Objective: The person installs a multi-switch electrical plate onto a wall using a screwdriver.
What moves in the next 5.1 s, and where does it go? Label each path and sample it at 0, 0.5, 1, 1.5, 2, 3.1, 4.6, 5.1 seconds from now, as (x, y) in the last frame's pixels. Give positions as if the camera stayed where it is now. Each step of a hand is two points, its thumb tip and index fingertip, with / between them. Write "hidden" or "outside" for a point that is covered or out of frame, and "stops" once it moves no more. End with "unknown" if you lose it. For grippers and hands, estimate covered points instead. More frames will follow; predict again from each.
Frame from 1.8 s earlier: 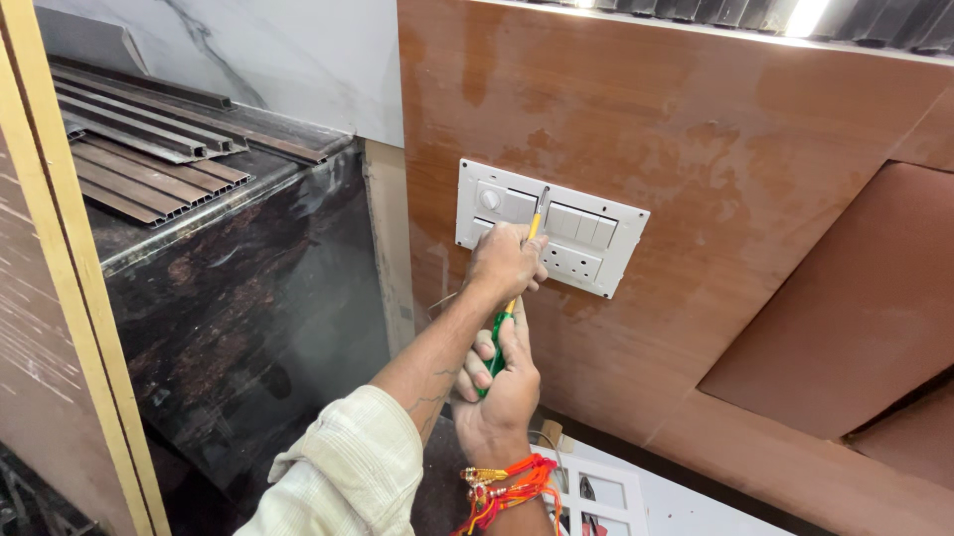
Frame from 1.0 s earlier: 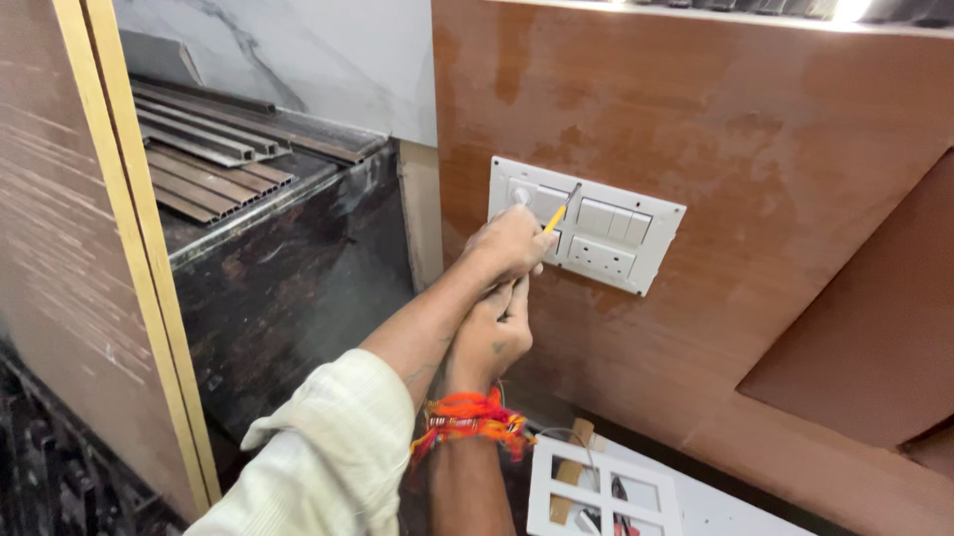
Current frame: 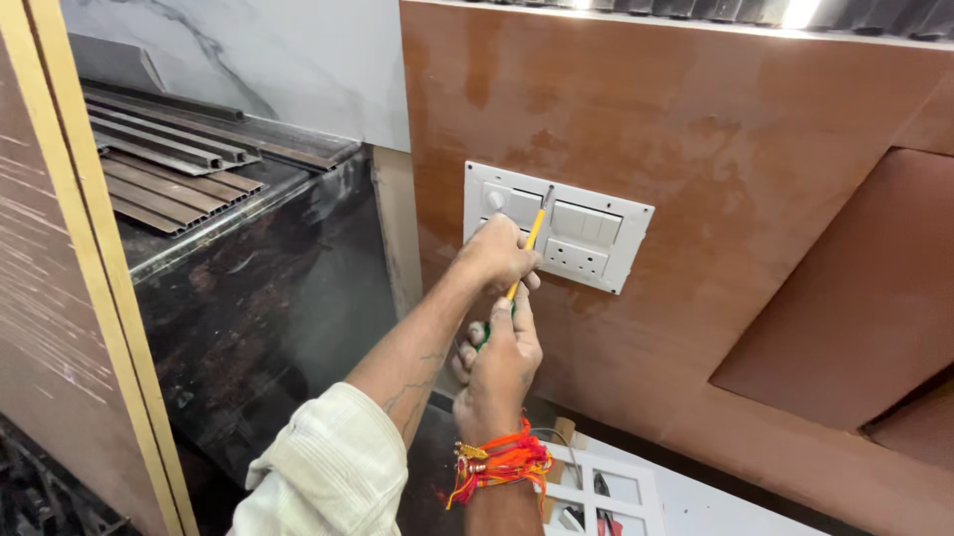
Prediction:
green-handled screwdriver with yellow shaft: (516, 284) (522, 281) (508, 276) (518, 258) (508, 262) (506, 262) (511, 263) (505, 270)
left hand: (536, 259)/(530, 271) (543, 245)/(539, 258) (534, 240)/(532, 261) (538, 227)/(536, 253) (533, 226)/(522, 259) (531, 226)/(525, 258) (532, 220)/(540, 249) (530, 218)/(544, 252)
right hand: (503, 298)/(514, 270) (547, 289)/(547, 303) (477, 284)/(484, 262) (427, 325)/(481, 324) (430, 314)/(465, 322) (427, 349)/(465, 334) (434, 350)/(460, 322) (408, 344)/(453, 329)

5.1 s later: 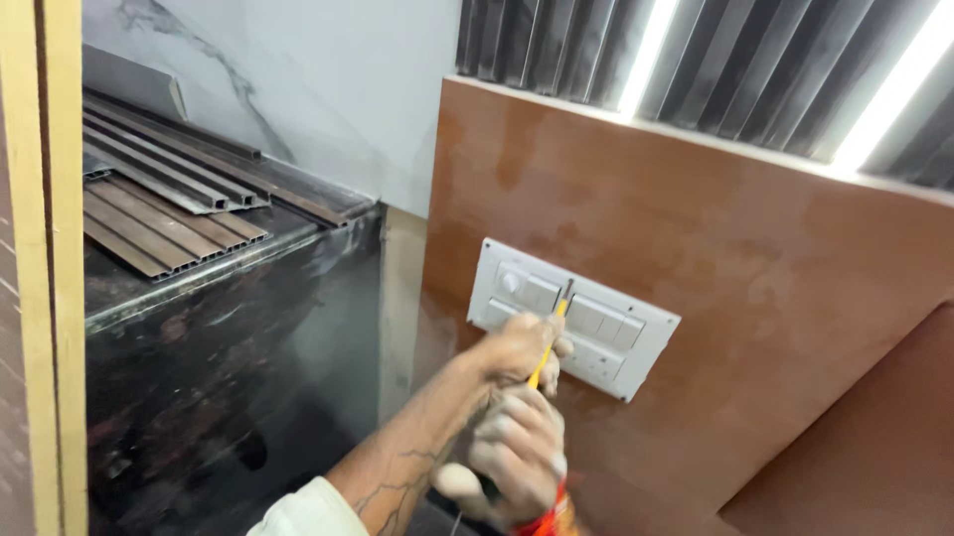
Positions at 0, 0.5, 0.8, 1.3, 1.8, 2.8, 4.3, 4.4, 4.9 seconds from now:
green-handled screwdriver with yellow shaft: (535, 378) (549, 385) (523, 406) (533, 365) (525, 370) (538, 381) (543, 382) (540, 385) (536, 371)
left hand: (562, 314)/(571, 351) (571, 320)/(584, 362) (564, 329)/(566, 373) (573, 305)/(581, 348) (564, 299)/(575, 335) (572, 307)/(575, 344) (567, 311)/(573, 349) (569, 308)/(577, 346) (572, 298)/(580, 343)
right hand: (425, 480)/(476, 457) (464, 526)/(536, 505) (428, 526)/(479, 505) (450, 419)/(470, 434) (422, 423)/(455, 436) (470, 447)/(481, 454) (469, 443)/(492, 454) (477, 463)/(491, 455) (459, 497)/(495, 483)

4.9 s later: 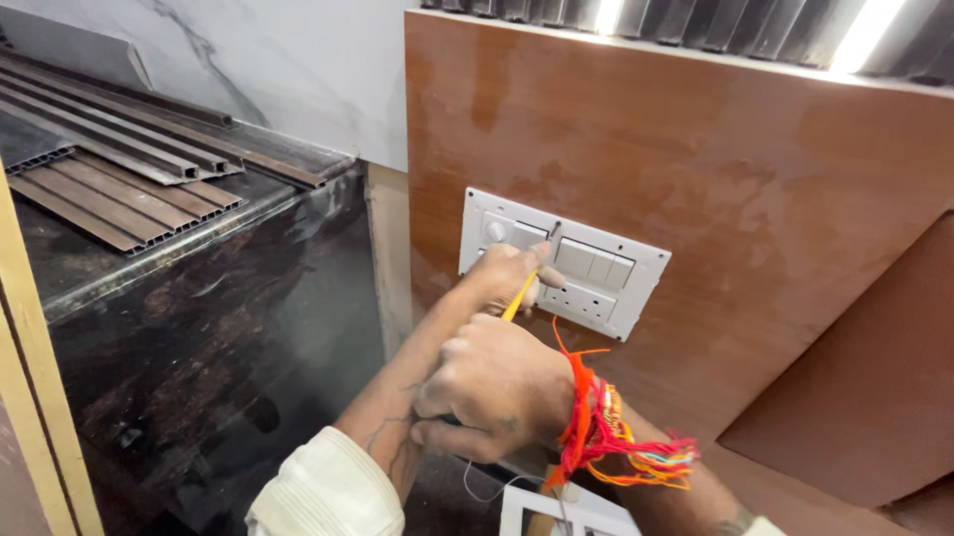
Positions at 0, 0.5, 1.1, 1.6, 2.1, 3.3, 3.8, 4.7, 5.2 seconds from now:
green-handled screwdriver with yellow shaft: (508, 314) (499, 322) (511, 322) (505, 320) (509, 316) (499, 327) (504, 334) (513, 337) (513, 342)
left hand: (546, 241)/(556, 286) (538, 241)/(552, 285) (543, 243)/(555, 277) (533, 248)/(544, 281) (551, 272)/(532, 294) (546, 270)/(535, 296) (548, 267)/(539, 294) (548, 278)/(535, 305) (549, 275)/(539, 309)
right hand: (430, 437)/(465, 422) (389, 417)/(452, 401) (417, 384)/(441, 389) (393, 400)/(442, 412) (408, 444)/(455, 424) (477, 358)/(455, 364) (495, 367)/(467, 367) (514, 355)/(475, 347) (526, 372)/(503, 331)

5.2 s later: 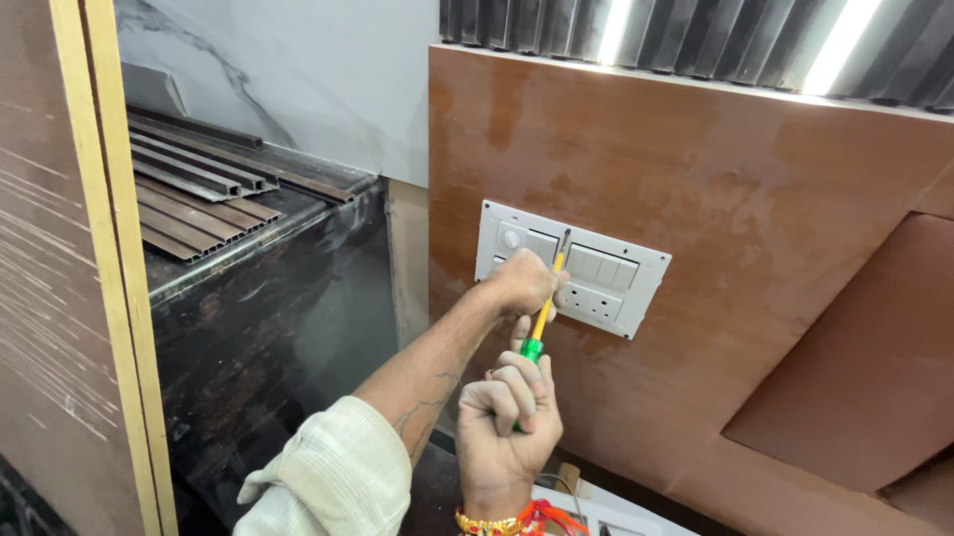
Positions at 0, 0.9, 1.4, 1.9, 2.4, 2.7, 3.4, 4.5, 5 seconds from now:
green-handled screwdriver with yellow shaft: (537, 332) (519, 323) (513, 323) (500, 322) (511, 330) (520, 328) (517, 446) (540, 419) (525, 404)
left hand: (565, 275)/(556, 306) (561, 278)/(539, 294) (555, 278)/(540, 296) (535, 282)/(531, 296) (532, 286)/(530, 293) (556, 270)/(547, 289) (564, 337)/(565, 350) (552, 360)/(557, 362) (544, 354)/(546, 355)
right hand: (551, 353)/(531, 317) (503, 322)/(507, 335) (516, 341)/(499, 335) (496, 341)/(477, 331) (501, 343)/(486, 337) (514, 354)/(500, 342) (489, 455)/(498, 448) (551, 440)/(533, 422) (536, 422)/(518, 409)

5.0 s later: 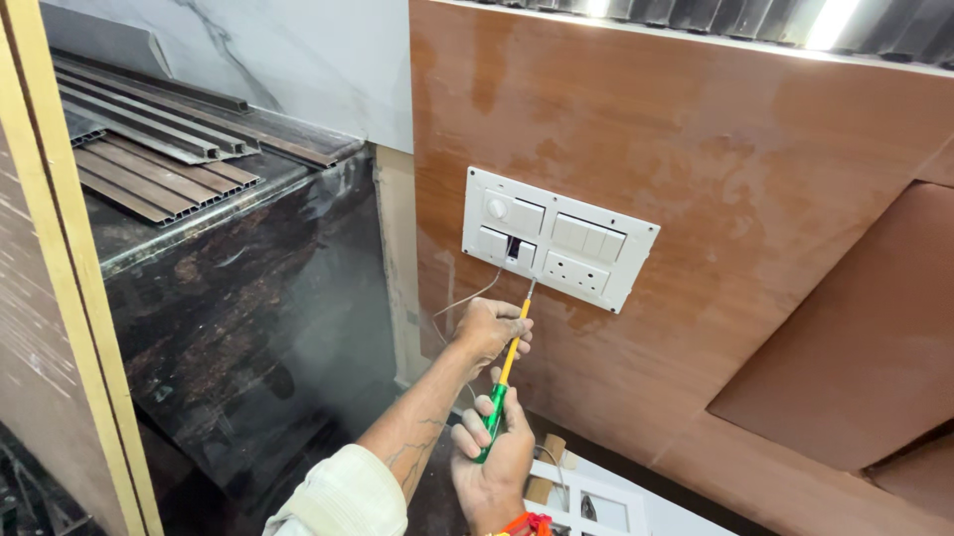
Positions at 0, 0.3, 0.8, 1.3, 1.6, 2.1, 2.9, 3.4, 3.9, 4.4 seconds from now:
green-handled screwdriver with yellow shaft: (505, 372) (498, 360) (496, 350) (495, 353) (494, 344) stops
left hand: (528, 322)/(530, 322) (525, 319)/(522, 320) (524, 321)/(517, 315) (503, 333)/(501, 328) (510, 327)/(502, 326) (511, 323)/(511, 323) (523, 318)/(509, 320) (524, 313)/(510, 331) (526, 317)/(513, 335) (524, 318)/(514, 315)
right hand: (513, 390)/(496, 377) (502, 381)/(492, 397) (495, 374)/(475, 393) (497, 380)/(482, 409) (480, 371)/(473, 358) (500, 376)/(488, 402) (488, 361)/(476, 347) (496, 359)/(476, 376) (492, 378)/(483, 360) (501, 374)/(495, 396)

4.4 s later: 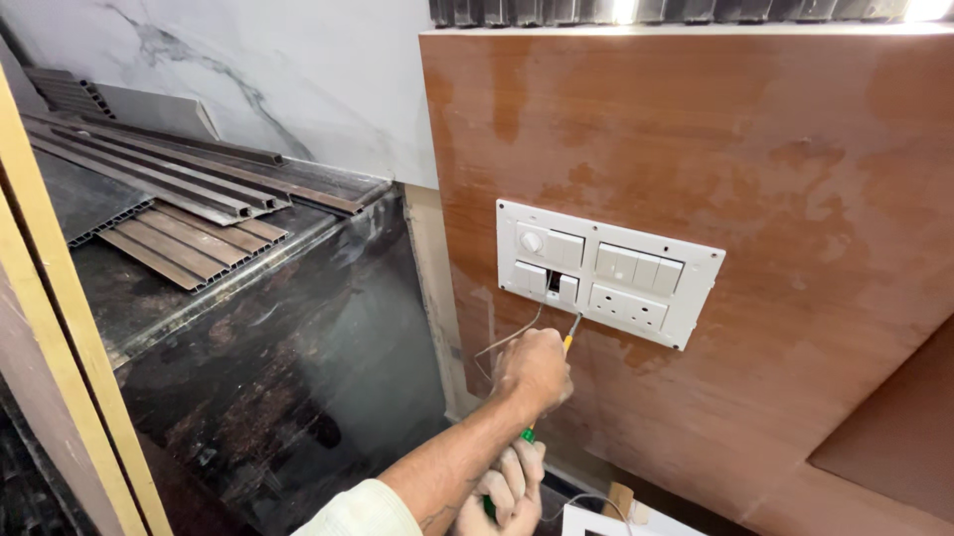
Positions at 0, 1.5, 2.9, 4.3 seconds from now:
right hand: (543, 441)/(536, 472) (538, 428)/(513, 462) (533, 429)/(514, 462) (532, 443)/(508, 474)

